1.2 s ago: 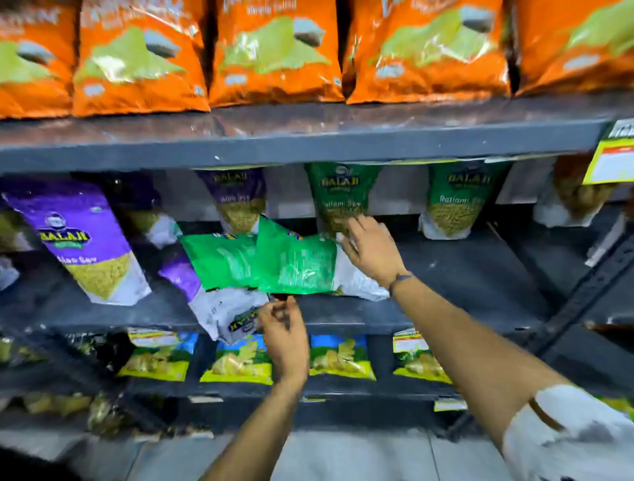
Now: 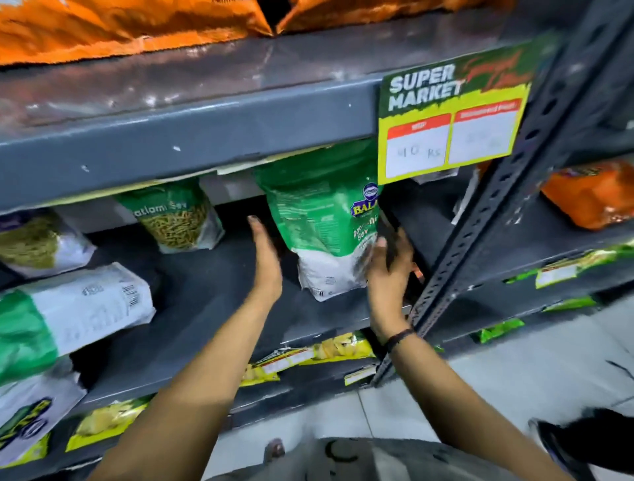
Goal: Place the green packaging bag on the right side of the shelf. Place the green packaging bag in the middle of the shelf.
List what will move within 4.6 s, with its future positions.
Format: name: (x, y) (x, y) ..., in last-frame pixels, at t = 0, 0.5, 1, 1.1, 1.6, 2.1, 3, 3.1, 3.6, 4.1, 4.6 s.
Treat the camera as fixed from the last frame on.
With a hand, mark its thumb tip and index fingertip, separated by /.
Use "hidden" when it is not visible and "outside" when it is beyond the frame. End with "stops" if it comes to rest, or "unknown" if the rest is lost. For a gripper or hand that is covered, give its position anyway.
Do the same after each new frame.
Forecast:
green Balaji Ratlami Sev bag: (327, 218) (347, 217) (345, 212) (344, 211) (357, 216) stops
green Balaji Ratlami Sev bag: (59, 319) (59, 319) (59, 319) (59, 319) (45, 333) (112, 299) (184, 261) (192, 261) (187, 243) (205, 245) (205, 245)
purple Balaji Aloo Sev bag: (30, 412) (30, 412) (30, 412) (30, 412) (30, 412) (30, 412) (30, 412) (30, 412) (30, 412) (30, 412) outside
left hand: (255, 218)/(268, 211) (300, 254)/(306, 245) (311, 237)/(317, 240) (302, 242)/(307, 239) (111, 340)/(108, 339) (115, 325)/(123, 315) (111, 320)/(146, 288) (98, 314)/(128, 286) (108, 278)/(144, 270) outside outside
right hand: (376, 240)/(389, 228) (402, 222)/(390, 223) (381, 226)/(371, 229) (386, 236)/(375, 233) (44, 265)/(55, 267) (64, 255)/(80, 255) (200, 263)/(216, 247) (215, 255)/(231, 244) (213, 248)/(210, 249) (0, 349)/(5, 340) outside

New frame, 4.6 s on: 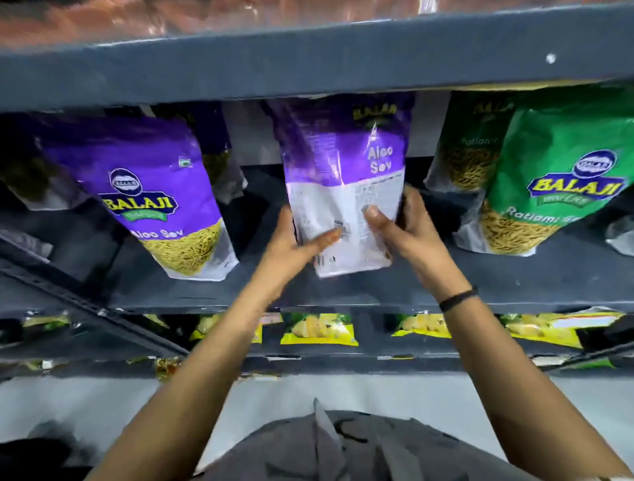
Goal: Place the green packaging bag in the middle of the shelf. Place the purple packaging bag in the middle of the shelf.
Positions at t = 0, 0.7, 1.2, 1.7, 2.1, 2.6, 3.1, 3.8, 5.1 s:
green Balaji Ratlami Sev bag: (560, 177) (560, 177) (560, 177) (560, 177) (560, 177) (560, 177) (560, 177) (560, 177) (522, 193)
purple Balaji Aloo Sev bag: (344, 183) (334, 193) (355, 206) (347, 189) (347, 189) (347, 189) (348, 187) (342, 197) (342, 197)
purple Balaji Aloo Sev bag: (152, 198) (152, 198) (152, 198) (152, 198) (172, 203) (186, 194) (180, 208) stops
left hand: (336, 236)/(315, 203) (294, 225)/(313, 224) (306, 189)/(341, 191) (277, 254)/(276, 241) (188, 277)/(158, 244) (196, 275)/(170, 240) (318, 280)/(293, 223) (321, 287)/(291, 259) (468, 228)/(469, 222)
right hand: (366, 213)/(375, 196) (364, 237)/(367, 230) (391, 256)/(372, 255) (398, 235)/(384, 238) (209, 283)/(240, 241) (205, 275)/(233, 239) (336, 271)/(382, 227) (405, 261)/(439, 242) (568, 234)/(535, 222)

